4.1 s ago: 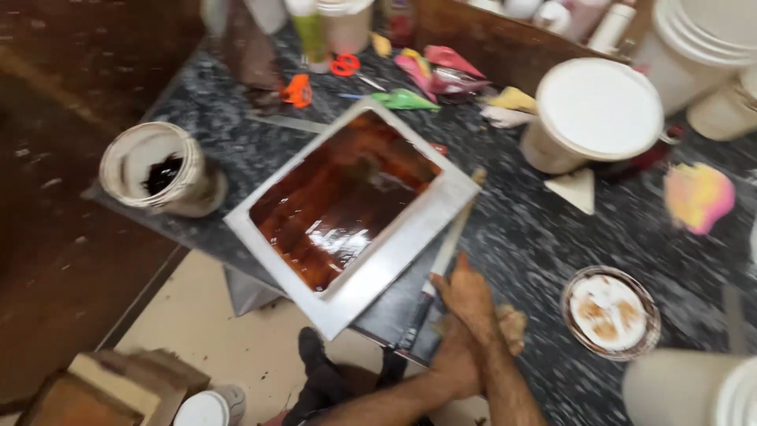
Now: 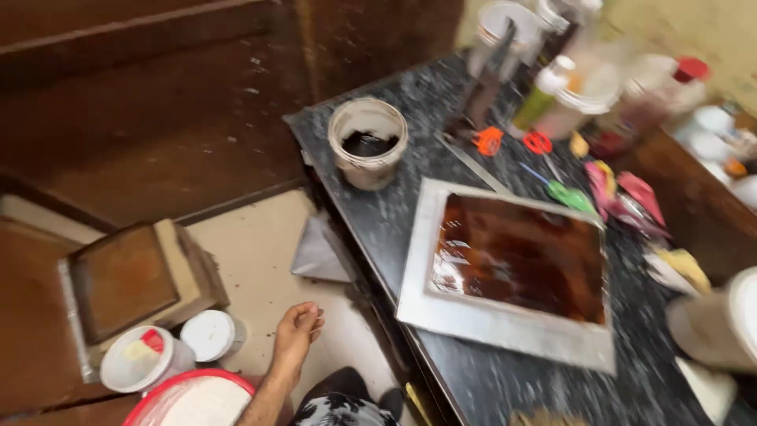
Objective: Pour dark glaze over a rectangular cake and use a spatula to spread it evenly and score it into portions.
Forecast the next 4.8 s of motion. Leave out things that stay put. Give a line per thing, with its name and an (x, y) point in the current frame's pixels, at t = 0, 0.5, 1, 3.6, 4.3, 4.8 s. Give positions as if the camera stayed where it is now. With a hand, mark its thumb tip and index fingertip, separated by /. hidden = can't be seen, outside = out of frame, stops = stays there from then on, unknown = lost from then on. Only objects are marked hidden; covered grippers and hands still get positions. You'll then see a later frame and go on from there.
glazed rectangular cake on silver board: (516, 265) (516, 265) (516, 265) (516, 265) (488, 252) (482, 272)
small white tub of dark glaze: (368, 142) (368, 142) (350, 153) hidden hidden hidden
tan fibre wiping wad: (546, 419) (546, 419) (546, 419) (546, 419) outside outside
left hand: (314, 307)/(318, 305) (302, 140)/(315, 152) (330, 117)/(350, 136) (328, 283)/(333, 268) (359, 278)/(380, 264) (401, 262)/(417, 274)

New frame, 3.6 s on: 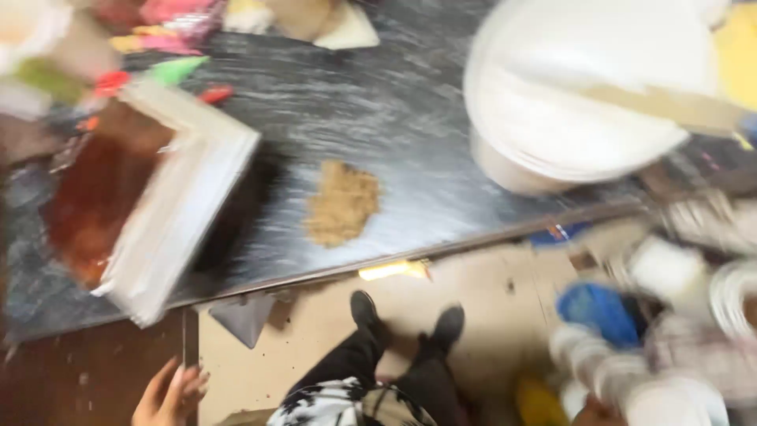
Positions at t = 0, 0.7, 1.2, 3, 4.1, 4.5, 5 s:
glazed rectangular cake on silver board: (142, 199) (139, 213) (219, 203) (384, 257) (341, 228) (369, 223) (362, 215)
tan fibre wiping wad: (342, 202) (361, 175) (382, 180) stops
long red-handled knife: (213, 95) (213, 95) (213, 95) (213, 95) (213, 95) (260, 155) (318, 81)
left hand: (183, 368)/(182, 351) (151, 350)/(159, 315) (154, 297)/(187, 277) (105, 314)/(69, 289) (287, 331)/(319, 317) (306, 350)/(338, 337) (305, 339)/(331, 324)
right hand: (530, 393)/(532, 379) (370, 185)/(365, 166) (335, 145)/(329, 155) (478, 362)/(456, 324) (523, 204)/(522, 227) (210, 145)/(192, 129) (262, 60)/(238, 49)

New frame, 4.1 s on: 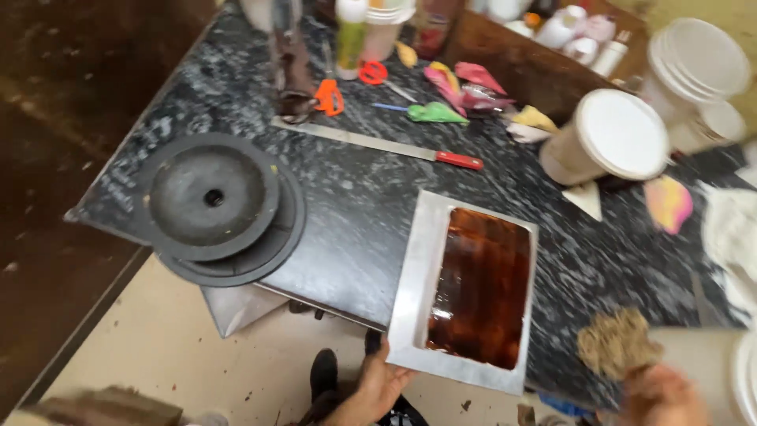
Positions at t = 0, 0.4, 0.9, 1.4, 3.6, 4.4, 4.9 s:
glazed rectangular cake on silver board: (471, 288) (479, 295) (476, 285) (437, 265) (461, 259) (477, 246) (477, 248)
long red-handled knife: (378, 144) (386, 144) (494, 146) (659, 368) (702, 350) (506, 249) (505, 253)
left hand: (380, 340)/(406, 343) (366, 362)/(390, 365) (377, 353)/(393, 351) (386, 362)/(398, 357) (447, 355)/(443, 341) (435, 336)/(433, 323) (434, 337)/(431, 324)
right hand: (671, 381)/(652, 391) (460, 173)/(452, 150) (579, 177)/(563, 155) outside outside (463, 357)/(471, 365) (462, 353)/(470, 360)

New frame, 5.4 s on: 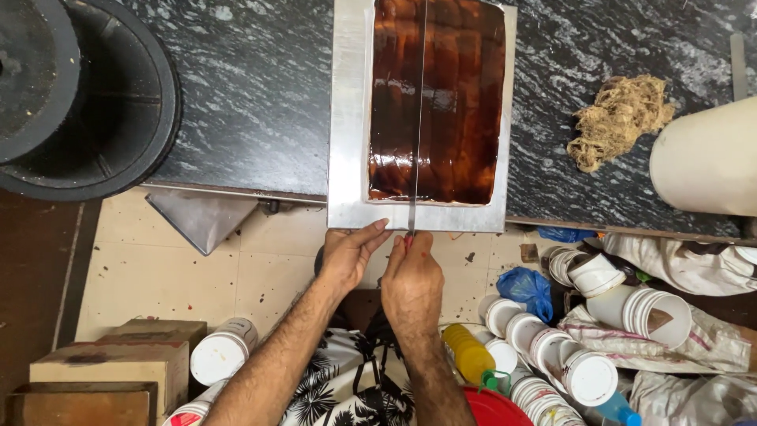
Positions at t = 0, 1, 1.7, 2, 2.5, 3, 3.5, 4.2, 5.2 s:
glazed rectangular cake on silver board: (426, 106) (405, 105) (402, 107) (400, 107) (400, 111) (397, 111) (392, 110) (388, 122) (390, 122)
long red-handled knife: (419, 112) (453, 116) (452, 116) (450, 118) (453, 122) (451, 121) (449, 131) (450, 155) (444, 154)
left hand: (379, 225)/(377, 211) (388, 219)/(383, 205) (390, 218)/(387, 204) (390, 218)/(388, 204) (393, 219)/(389, 204) (392, 218)/(389, 204) (390, 214)/(387, 203) (392, 212)/(389, 201) (394, 210)/(392, 202)
right hand: (398, 240)/(409, 244) (427, 235)/(440, 235) (427, 234)/(438, 236) (428, 233)/(440, 236) (430, 232)/(443, 236) (434, 235)/(444, 239) (437, 243)/(448, 249) (436, 254)/(447, 260) (425, 245)/(436, 250)

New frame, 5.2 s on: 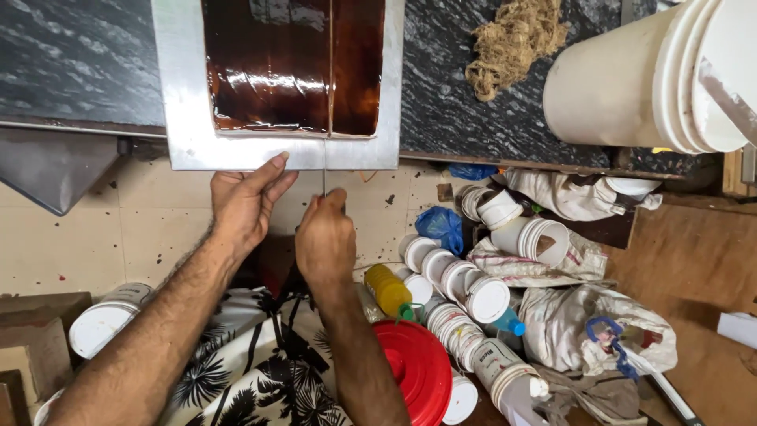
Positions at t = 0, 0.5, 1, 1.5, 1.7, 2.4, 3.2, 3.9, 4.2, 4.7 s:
glazed rectangular cake on silver board: (284, 69) (278, 46) outside (313, 30) (317, 33) (314, 38) (314, 40) (309, 48) (301, 48) (303, 60)
long red-handled knife: (329, 95) (322, 170) (321, 116) (320, 35) (314, 36) (303, 43) (300, 45) (298, 51) (289, 57) (293, 76)
left hand: (277, 160)/(274, 151) (275, 154)/(271, 140) (276, 147)/(271, 137) (266, 159)/(265, 145) (267, 161)/(269, 150) (265, 165)/(265, 150) (264, 166)/(266, 153) (264, 169)/(262, 152) stops
right hand: (313, 198)/(328, 204) (310, 291)/(320, 300) unknown

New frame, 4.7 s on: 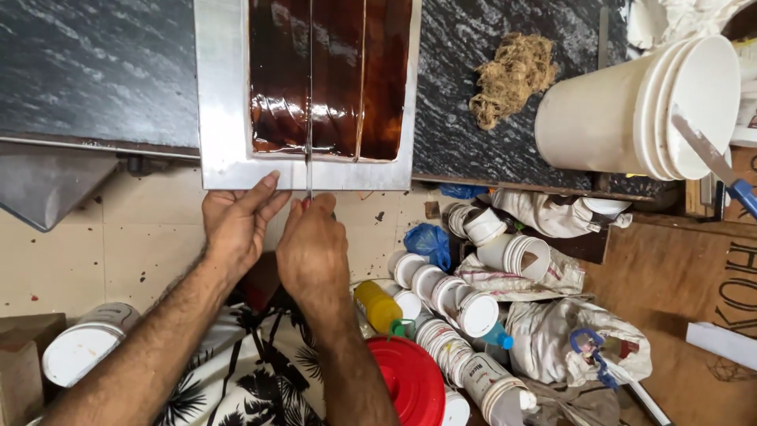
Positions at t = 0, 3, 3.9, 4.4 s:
glazed rectangular cake on silver board: (315, 80) (339, 93) (358, 81) (359, 77)
long red-handled knife: (310, 97) (565, 130) (322, 63) (316, 69)
left hand: (270, 183)/(265, 167) (304, 219)/(299, 187) (279, 184)/(280, 184) (277, 183)/(278, 176)
right hand: (295, 201)/(311, 211) (451, 320)/(449, 309) (305, 202)/(308, 215) (302, 198)/(306, 209)

